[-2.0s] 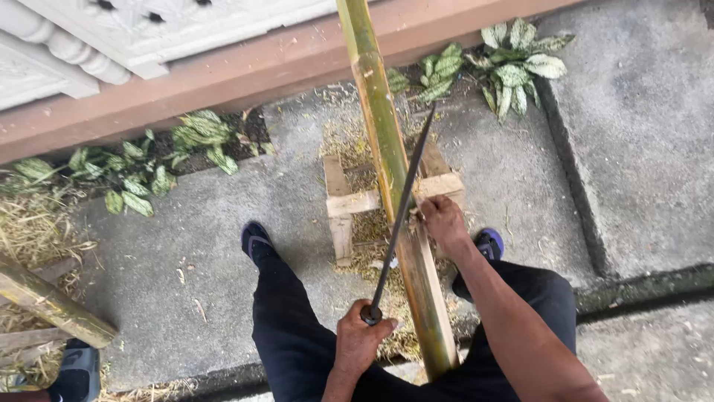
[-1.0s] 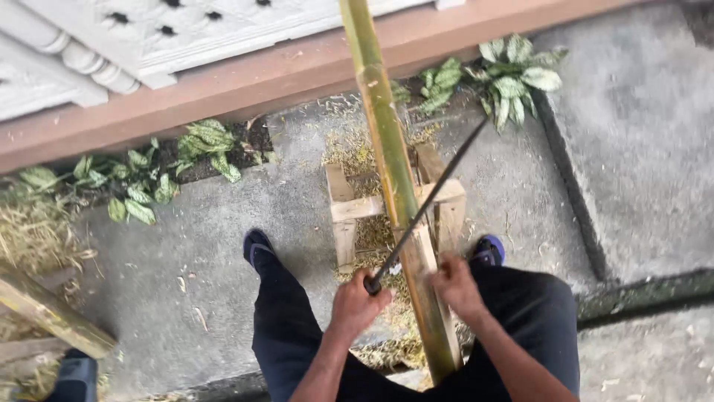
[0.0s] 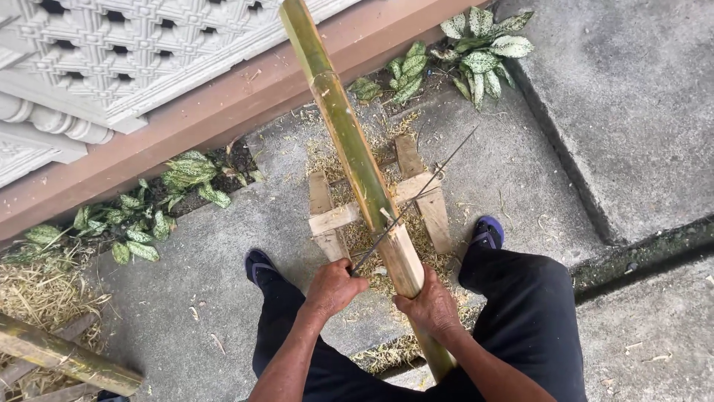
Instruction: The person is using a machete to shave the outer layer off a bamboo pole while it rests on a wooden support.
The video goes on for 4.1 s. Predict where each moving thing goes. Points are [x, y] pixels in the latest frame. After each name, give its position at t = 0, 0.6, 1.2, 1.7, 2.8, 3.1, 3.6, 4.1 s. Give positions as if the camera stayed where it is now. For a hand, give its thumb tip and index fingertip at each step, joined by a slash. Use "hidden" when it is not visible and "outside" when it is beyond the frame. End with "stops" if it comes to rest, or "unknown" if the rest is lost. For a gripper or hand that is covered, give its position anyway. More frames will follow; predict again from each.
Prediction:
machete: [404, 210] [416, 196] [407, 210] [386, 217] [397, 212] [394, 221] [395, 219] [387, 225]
left hand: [363, 284]/[352, 278] [371, 274]/[359, 274] [367, 279]/[355, 276] [378, 282]/[368, 287] [374, 284]/[364, 274] [383, 292]/[376, 285] [375, 291]/[373, 288] [398, 287]/[389, 293]
right hand: [397, 300]/[425, 265] [398, 297]/[430, 262] [396, 298]/[427, 259] [398, 298]/[427, 261] [402, 298]/[427, 262] [403, 300]/[430, 261] [403, 300]/[428, 262] [406, 315]/[434, 269]

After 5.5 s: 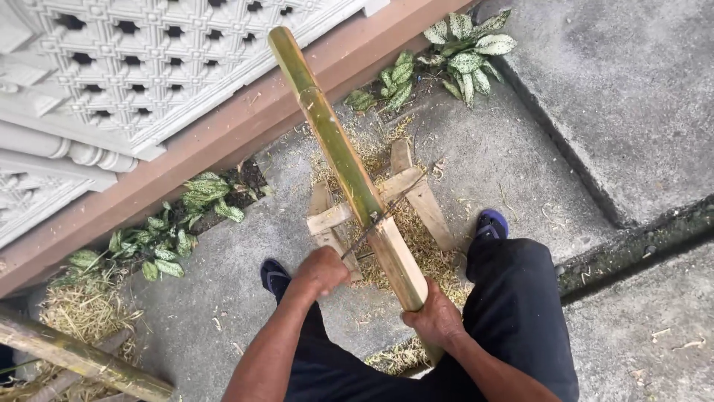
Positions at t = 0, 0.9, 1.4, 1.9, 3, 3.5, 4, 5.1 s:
machete: [371, 228] [377, 229] [405, 243] [437, 255] [414, 241] [393, 223] [179, 172] [380, 244]
left hand: [345, 275]/[332, 278] [334, 269]/[327, 268] [360, 286]/[352, 280] [374, 297]/[365, 286] [370, 295]/[363, 284] [364, 285]/[350, 268] [318, 218]/[309, 220] [335, 276]/[323, 274]

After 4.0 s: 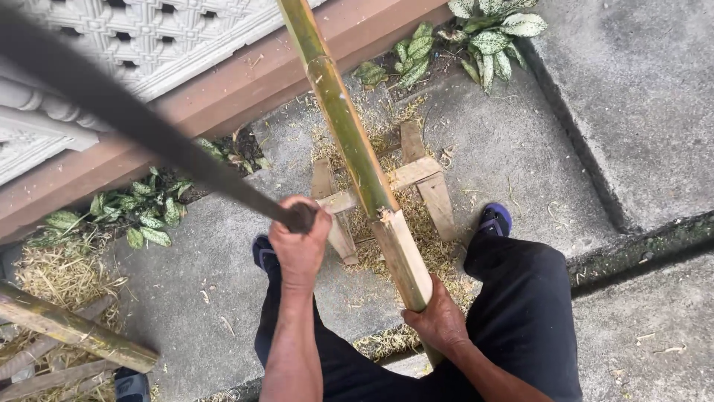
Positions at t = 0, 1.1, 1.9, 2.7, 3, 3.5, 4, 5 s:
machete: [178, 151] [388, 236] [384, 256] [376, 233] [395, 239] [390, 231] [411, 266] [425, 270]
partly shaved green bamboo pole: [373, 185] [368, 183] [367, 193] [367, 189] [369, 187] [365, 196] [364, 197] [370, 194]
left hand: [328, 208]/[318, 211] [339, 266]/[327, 263] [341, 285]/[328, 273] [342, 288]/[331, 281] [353, 284]/[340, 278] [360, 290]/[348, 285] [357, 302]/[345, 291] [365, 314]/[352, 304]

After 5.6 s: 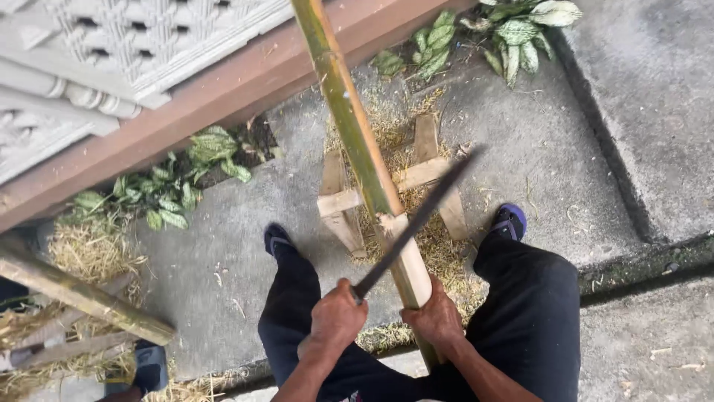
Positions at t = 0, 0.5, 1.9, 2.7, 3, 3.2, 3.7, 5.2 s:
machete: [398, 245] [408, 269] [384, 246] [388, 255] [387, 249] [386, 245] [401, 256] [384, 238]
left hand: [363, 308]/[348, 297] [360, 308]/[346, 296] [351, 303]/[338, 295] [343, 300]/[335, 290] [337, 293]/[333, 287] [344, 301]/[334, 290] [354, 307]/[341, 294] [340, 294]/[335, 289]

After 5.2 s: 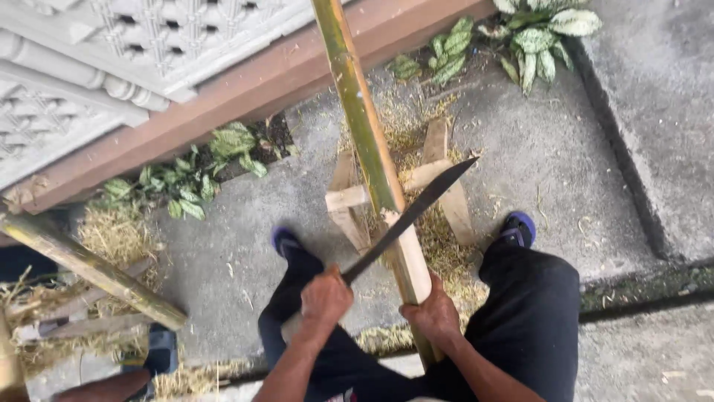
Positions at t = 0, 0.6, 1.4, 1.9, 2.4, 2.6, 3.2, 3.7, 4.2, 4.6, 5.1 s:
machete: [389, 238] [388, 230] [403, 218] [409, 265] [402, 259] [389, 236] [404, 222] [383, 183] [390, 224] [359, 190] [328, 182]
left hand: [343, 289]/[338, 285] [341, 269]/[334, 263] [363, 266]/[352, 255] [350, 278]/[346, 278] [347, 271]/[344, 271] [339, 250]/[335, 247] [351, 262]/[349, 255] [384, 279]/[379, 273] [384, 296]/[378, 292] [376, 278]/[371, 275] [349, 235]/[345, 232]
right hand: [407, 315]/[433, 276] [401, 315]/[430, 278] [409, 318]/[421, 286] [400, 306]/[430, 270] [407, 308]/[438, 278] [409, 311]/[439, 280] [403, 310]/[434, 273] [403, 310]/[434, 273] [405, 313]/[435, 274] [402, 314]/[432, 277] [402, 318]/[433, 280]

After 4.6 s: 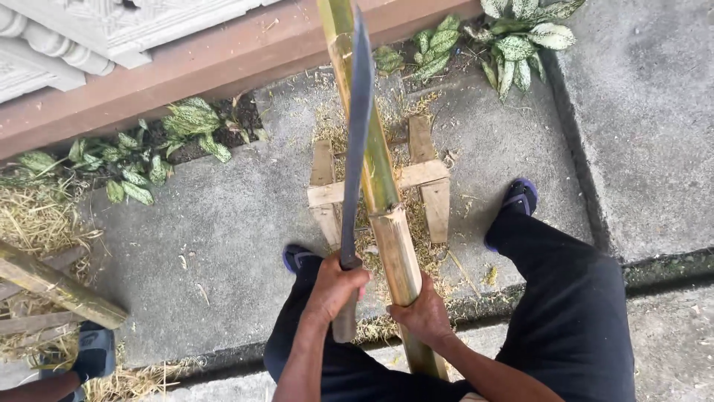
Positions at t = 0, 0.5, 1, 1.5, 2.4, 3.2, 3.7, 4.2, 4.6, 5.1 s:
machete: [353, 179] [316, 167] [287, 160] [303, 167] [354, 219] [354, 206] [389, 196] [375, 213] [371, 201] [327, 172]
partly shaved green bamboo pole: [379, 185] [376, 185] [375, 188] [375, 188] [371, 190] [378, 186] [387, 191] [376, 201] [377, 181] [357, 166]
left hand: [369, 273]/[363, 270] [338, 226]/[332, 222] [322, 222]/[318, 217] [316, 234]/[305, 218] [314, 287]/[313, 270] [315, 278]/[311, 262] [349, 262]/[343, 244] [357, 277]/[346, 267] [338, 269]/[328, 256] [311, 244]/[298, 240]

